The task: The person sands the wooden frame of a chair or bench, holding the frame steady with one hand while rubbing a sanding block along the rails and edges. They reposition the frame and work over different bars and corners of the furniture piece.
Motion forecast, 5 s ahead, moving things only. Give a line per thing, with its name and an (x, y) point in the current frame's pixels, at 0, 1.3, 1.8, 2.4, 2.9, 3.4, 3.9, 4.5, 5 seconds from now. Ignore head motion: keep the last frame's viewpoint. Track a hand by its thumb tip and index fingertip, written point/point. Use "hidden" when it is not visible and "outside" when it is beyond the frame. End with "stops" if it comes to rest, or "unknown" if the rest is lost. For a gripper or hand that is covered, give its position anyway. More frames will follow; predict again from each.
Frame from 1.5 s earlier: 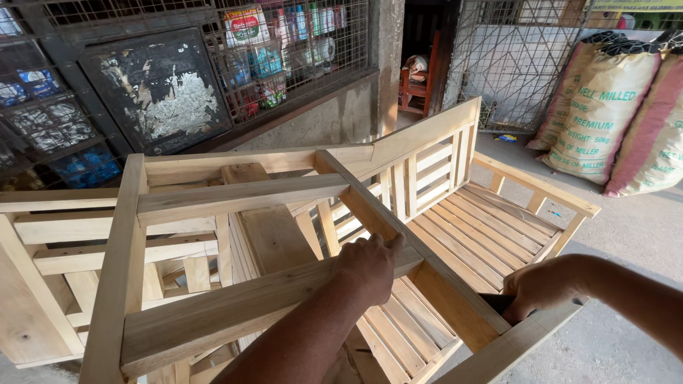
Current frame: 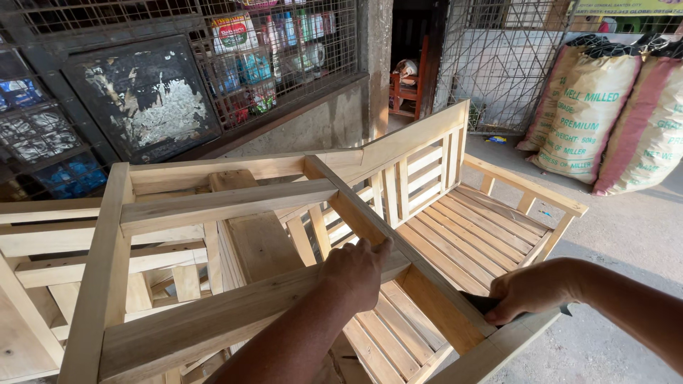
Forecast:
dark folded sandpaper: (482, 304) (491, 303) (494, 302) (498, 302) (501, 298) (501, 294) (495, 295) (536, 285) (552, 294)
wooden frame with crossbars: (254, 304) (248, 307) (255, 296) (254, 288) (251, 300) (256, 294) (259, 288) (268, 282) (265, 288)
right hand: (493, 317)/(500, 314) (501, 308)/(510, 301) (506, 305)/(519, 309) (511, 305)/(522, 305) (512, 300)/(521, 303) (508, 299)/(522, 300) (509, 302)/(525, 298) (528, 292)/(518, 290) (532, 295)/(535, 289)

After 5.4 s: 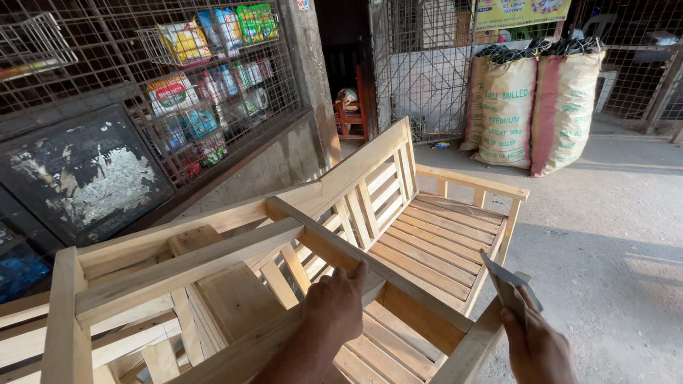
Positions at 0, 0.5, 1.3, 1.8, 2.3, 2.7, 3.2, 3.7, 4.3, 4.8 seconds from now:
dark folded sandpaper: (510, 286) (530, 308) (535, 303) (530, 286) (527, 269) (530, 267) (527, 258) (526, 260) (524, 295) (514, 309)
wooden frame with crossbars: (251, 341) (261, 332) (262, 337) (259, 335) (252, 327) (249, 338) (251, 324) (255, 325) (258, 337) (260, 334)
left hand: (350, 315)/(359, 259) (373, 345)/(367, 303) outside/(434, 342) outside/(420, 355) unknown
right hand: (513, 301)/(513, 297) (520, 306)/(505, 303) (528, 286)/(513, 292) (521, 282)/(506, 288) (511, 288)/(500, 297) (513, 286)/(498, 290) (517, 280)/(501, 277) (511, 280)/(496, 279) (515, 294)/(506, 297) (502, 315)/(490, 322)

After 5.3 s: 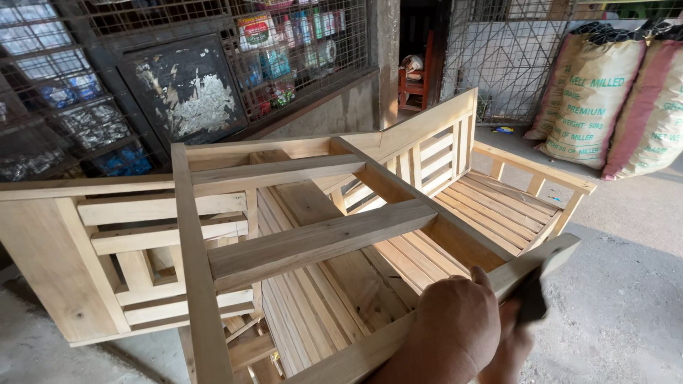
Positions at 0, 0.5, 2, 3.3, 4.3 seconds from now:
dark folded sandpaper: (529, 297) (512, 306) (495, 276) (493, 292) (560, 285)
left hand: (488, 318)/(469, 267) (485, 312)/(468, 264) (450, 339)/(425, 303) (464, 336)/(426, 325) (438, 332)/(421, 308)
right hand: (522, 293)/(508, 299) (499, 311)/(501, 298) (477, 310)/(484, 279) (506, 292)/(512, 271) (568, 282)/(551, 273)

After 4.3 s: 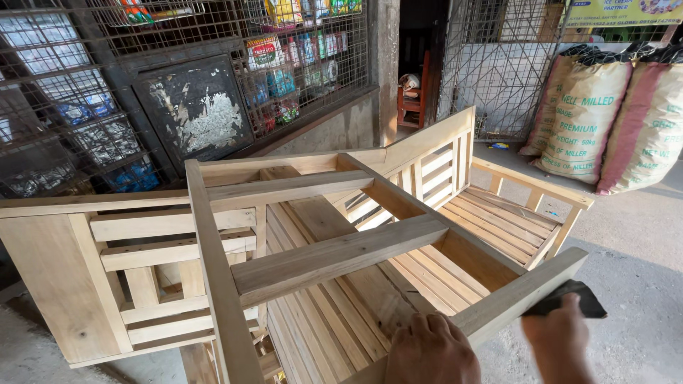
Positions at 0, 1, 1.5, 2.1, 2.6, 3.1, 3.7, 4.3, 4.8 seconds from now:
dark folded sandpaper: (568, 300) (558, 282) (568, 286) (558, 295) (566, 279) (580, 280) (583, 281) (591, 259) (592, 263)
left hand: (452, 348)/(434, 323) (451, 347)/(430, 323) (444, 349)/(428, 318) (453, 354)/(429, 328) (444, 346)/(434, 323) (439, 348)/(427, 325) (433, 338)/(426, 318) (426, 339)/(431, 315) (422, 336)/(430, 313)
right hand: (576, 296)/(557, 287) (579, 295)/(556, 287) (587, 289)/(564, 281) (578, 293)/(557, 286) (582, 288)/(556, 285) (599, 282)/(580, 267) (590, 266)/(577, 264) (583, 270)/(569, 271) (580, 271)/(561, 277)

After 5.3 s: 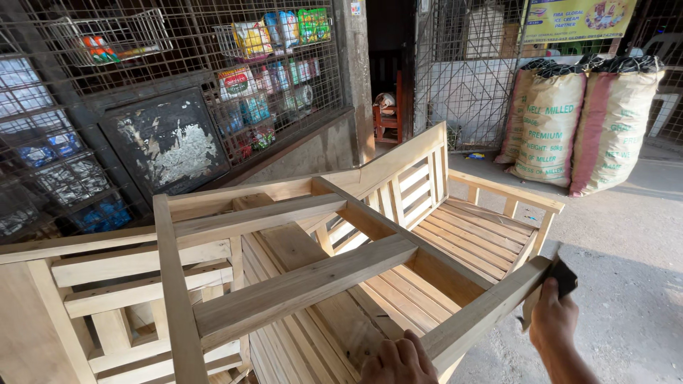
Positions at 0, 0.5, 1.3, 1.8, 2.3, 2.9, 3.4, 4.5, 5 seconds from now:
dark folded sandpaper: (557, 279) (556, 278) (560, 267) (562, 273) (524, 300) (475, 304) (459, 326) (484, 291) (483, 299)
left hand: (398, 356)/(404, 332) (405, 356)/(410, 331) (412, 352)/(409, 330) (408, 346)/(399, 336) (407, 341)/(403, 331) (411, 327)/(405, 331) (430, 344)/(402, 309) outside outside
right hand: (547, 279)/(533, 283) (551, 272)/(540, 275) (556, 268)/(542, 273) (561, 264)/(551, 268) (522, 293)/(523, 279) (464, 328)/(471, 309) (452, 362)/(454, 336) (453, 355)/(455, 329) (459, 353)/(457, 324)

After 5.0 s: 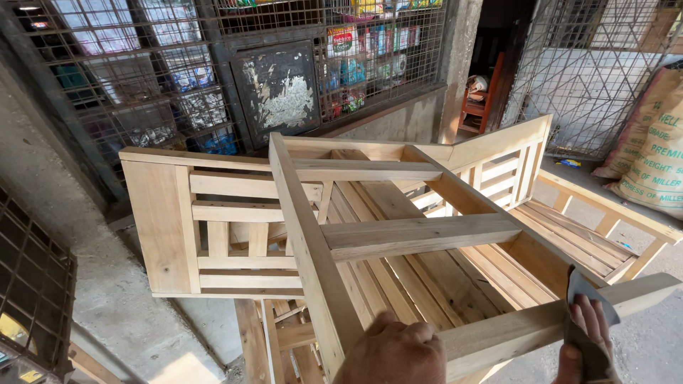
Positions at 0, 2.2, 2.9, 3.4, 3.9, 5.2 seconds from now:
dark folded sandpaper: (587, 304) hidden (459, 325) (421, 360) (424, 373) (436, 365)
left hand: (436, 338)/(422, 346) (421, 293)/(415, 330) (403, 276)/(398, 307) (398, 280)/(406, 291) (404, 290)/(415, 314) (405, 290)/(418, 317)

